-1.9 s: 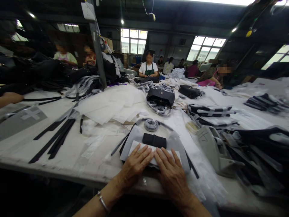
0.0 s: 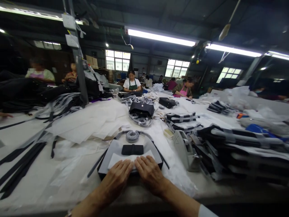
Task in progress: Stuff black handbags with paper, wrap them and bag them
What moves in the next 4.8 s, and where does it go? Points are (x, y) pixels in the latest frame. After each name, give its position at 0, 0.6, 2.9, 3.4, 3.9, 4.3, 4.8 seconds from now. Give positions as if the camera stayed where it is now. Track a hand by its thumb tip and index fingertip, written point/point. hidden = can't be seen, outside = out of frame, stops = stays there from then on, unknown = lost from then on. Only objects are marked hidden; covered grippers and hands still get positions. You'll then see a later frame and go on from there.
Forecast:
black handbag with white padding and strap: (131, 156) (125, 163) (130, 162) (129, 163) (132, 165) (129, 161) (126, 163)
white foam roll: hidden hidden hidden hidden outside (130, 182) hidden
left hand: (123, 171)/(134, 163) (120, 179)/(131, 167) (122, 185)/(131, 165) (125, 182)/(133, 166) (125, 180)/(132, 170) (126, 171)/(130, 170) (128, 179)/(132, 167)
right hand: (138, 167)/(134, 161) (148, 148)/(145, 145) unknown

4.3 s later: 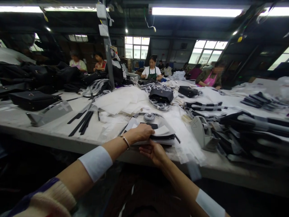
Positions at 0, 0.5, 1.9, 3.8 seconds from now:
white foam roll: (151, 142) hidden (147, 136) hidden
left hand: (149, 135)/(151, 135) (149, 141)/(153, 135) (149, 136)/(152, 132) unknown

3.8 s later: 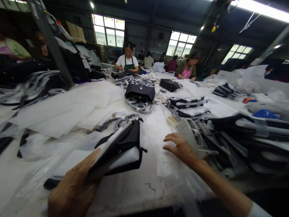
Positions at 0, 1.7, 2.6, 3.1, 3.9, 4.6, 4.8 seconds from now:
black handbag with white padding and strap: hidden (126, 155) (121, 158) (120, 160) (118, 162) (119, 160) (119, 160)
white foam roll: hidden (109, 186) (104, 187) (108, 188) (102, 197) (103, 195) (100, 195)
clear plastic strip: (169, 154) (149, 140) (145, 141) (141, 158) (145, 162) (145, 159) (146, 158)
right hand: (164, 146)/(165, 142) (144, 133)/(146, 131) (139, 132)/(143, 129) (137, 146)/(138, 145) (144, 175)/(137, 173) (130, 143)/(134, 145) (136, 145)/(144, 147)

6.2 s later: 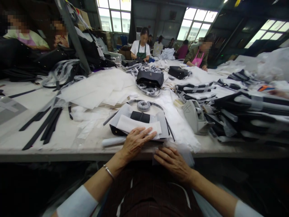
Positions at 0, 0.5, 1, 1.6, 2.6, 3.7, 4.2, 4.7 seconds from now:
clear plastic strip: (158, 148) (158, 148) (155, 153) (154, 127) (154, 123) stops
piece of clear tape: hidden hidden hidden hidden hidden hidden (205, 113) (205, 125)
left hand: (145, 139)/(156, 133) (145, 139)/(156, 133) (147, 138)/(156, 132) (147, 139)/(154, 132) (149, 129)/(150, 132) (155, 135)/(158, 131) stops
right hand: (165, 164)/(156, 159) (167, 158)/(157, 152) (159, 155)/(153, 156) (159, 134)/(152, 134) (155, 129)/(156, 131) (205, 115)/(204, 115) (206, 114)/(208, 111) (208, 130)/(212, 132)

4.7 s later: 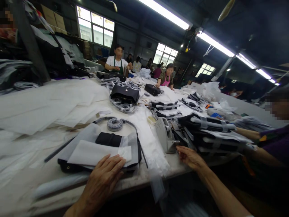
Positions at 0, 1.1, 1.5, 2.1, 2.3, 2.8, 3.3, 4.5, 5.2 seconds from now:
black handbag with white padding and strap: (103, 151) (105, 151) (105, 151) (104, 151) (105, 151) (111, 152) (111, 154) (112, 155) (112, 152)
white foam roll: (75, 181) (86, 177) (86, 177) (77, 182) (83, 184) (96, 190) (95, 192) hidden hidden
clear plastic strip: (126, 151) (125, 155) (124, 151) (123, 149) (124, 147) (128, 146) (128, 147) (131, 149) (131, 146)
piece of clear tape: (174, 145) (124, 154) hidden hidden hidden hidden hidden hidden hidden
left hand: (121, 168)/(127, 161) (122, 172)/(127, 161) (121, 171)/(127, 162) (111, 174)/(118, 158) (90, 163)/(93, 152) (86, 173)/(95, 166) (81, 181)/(92, 170) (86, 191)/(96, 177) (84, 179)/(99, 164)
right hand: (176, 151)/(180, 152) (123, 157)/(123, 151) (123, 140)/(125, 136) (113, 178)/(112, 156) (122, 166)/(112, 156) (112, 183)/(103, 162) (108, 183)/(100, 166) (114, 169)/(100, 165) (105, 167)/(99, 160)

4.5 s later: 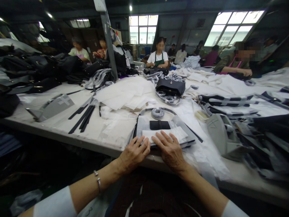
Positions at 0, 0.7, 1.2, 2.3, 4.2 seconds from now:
black handbag with white padding and strap: (162, 133) (162, 130) (163, 127) (146, 117) (158, 124)
clear plastic strip: (179, 133) (179, 130) (181, 127) (159, 112) (174, 126)
clear plastic strip: hidden hidden hidden (188, 137) (148, 123)
left hand: (146, 150)/(151, 144) (145, 141)/(154, 135) (146, 138)/(153, 131) (132, 127)/(129, 117) (145, 135)/(151, 132)
right hand: (162, 144)/(152, 138) (156, 140)/(152, 133) (155, 139)/(153, 130) (189, 135)/(185, 130) (158, 115)/(157, 118)

